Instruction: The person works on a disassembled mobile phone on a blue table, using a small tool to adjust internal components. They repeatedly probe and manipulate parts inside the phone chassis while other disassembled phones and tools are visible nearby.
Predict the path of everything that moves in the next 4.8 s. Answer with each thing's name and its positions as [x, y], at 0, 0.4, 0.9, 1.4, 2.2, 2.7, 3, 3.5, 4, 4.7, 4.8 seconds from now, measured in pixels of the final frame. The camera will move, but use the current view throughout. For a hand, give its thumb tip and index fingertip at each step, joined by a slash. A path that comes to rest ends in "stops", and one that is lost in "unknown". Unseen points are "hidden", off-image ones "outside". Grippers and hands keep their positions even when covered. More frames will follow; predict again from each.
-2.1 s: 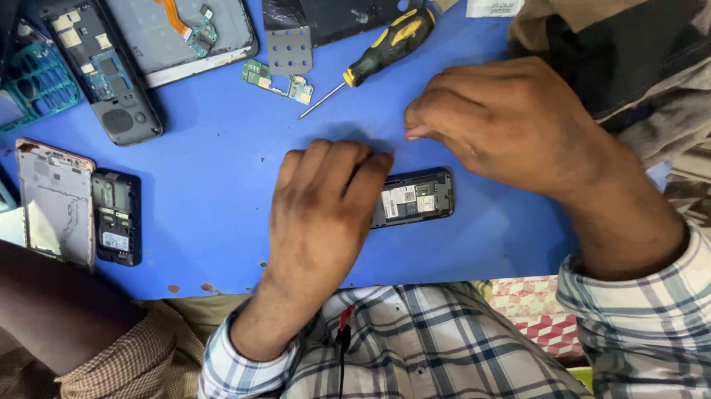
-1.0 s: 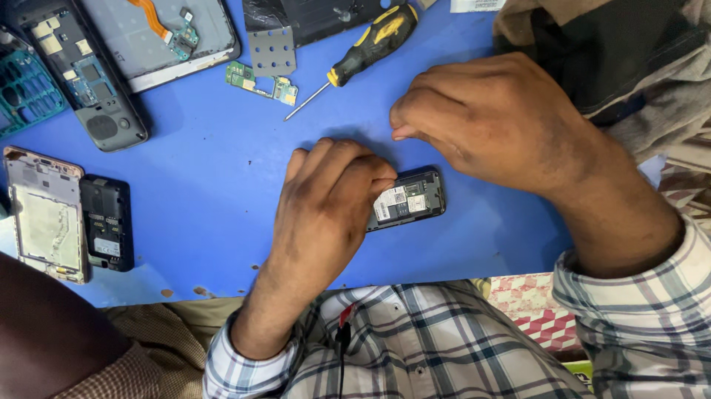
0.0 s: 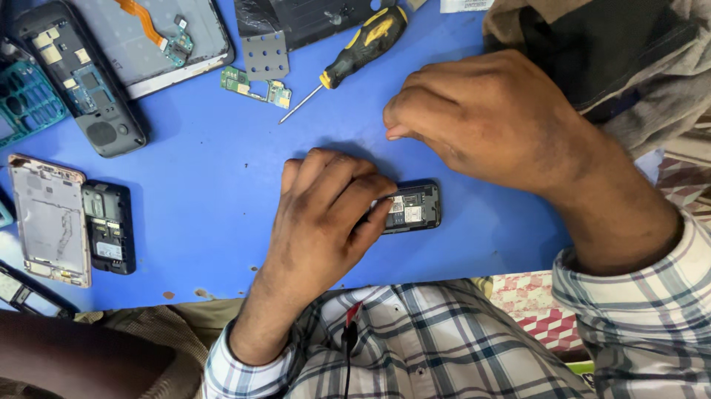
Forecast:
left hand: [389, 205]/[389, 188] [391, 201]/[386, 188] [389, 204]/[384, 194] [389, 204]/[388, 196] [388, 203]/[389, 195] [386, 209]/[386, 197] [387, 208]/[386, 200] [391, 205]/[381, 199] [379, 192]/[381, 175] stops

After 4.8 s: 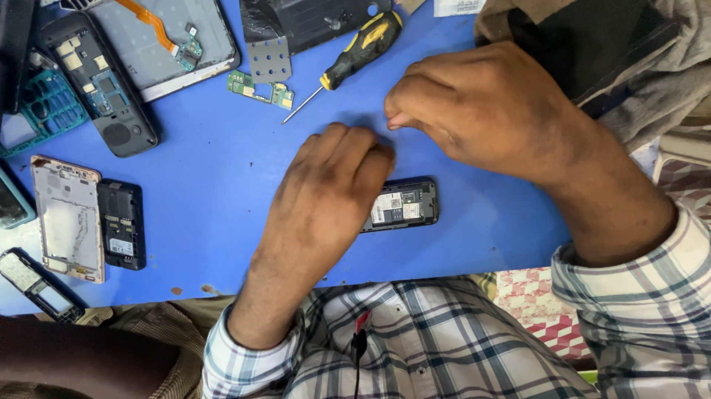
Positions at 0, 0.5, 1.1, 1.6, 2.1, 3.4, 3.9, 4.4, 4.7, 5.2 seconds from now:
left hand: [379, 182]/[381, 168] [391, 242]/[391, 227] [402, 237]/[396, 221] [404, 227]/[390, 221] [398, 239]/[388, 225] [397, 236]/[391, 221] [399, 234]/[396, 231] [399, 228]/[395, 229] [393, 237]/[386, 237] [399, 249]/[381, 247]

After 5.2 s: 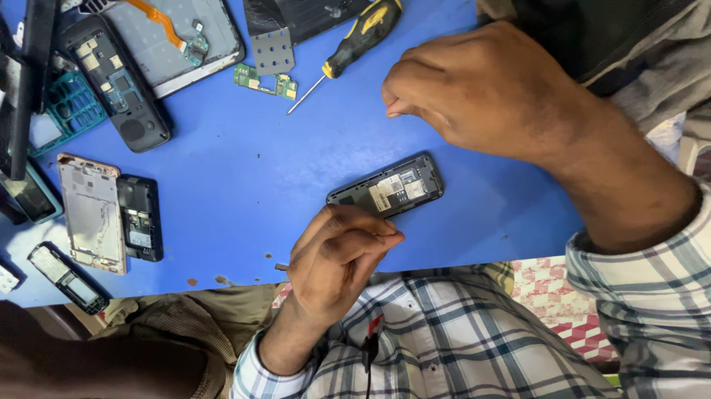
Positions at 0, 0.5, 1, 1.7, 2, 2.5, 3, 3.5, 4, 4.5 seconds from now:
left hand: [402, 236]/[381, 232] [406, 242]/[385, 236] [401, 248]/[394, 236] [385, 254]/[388, 250] [390, 267]/[389, 252] [388, 260]/[389, 251] [388, 243]/[392, 236] [402, 215]/[400, 206] stops

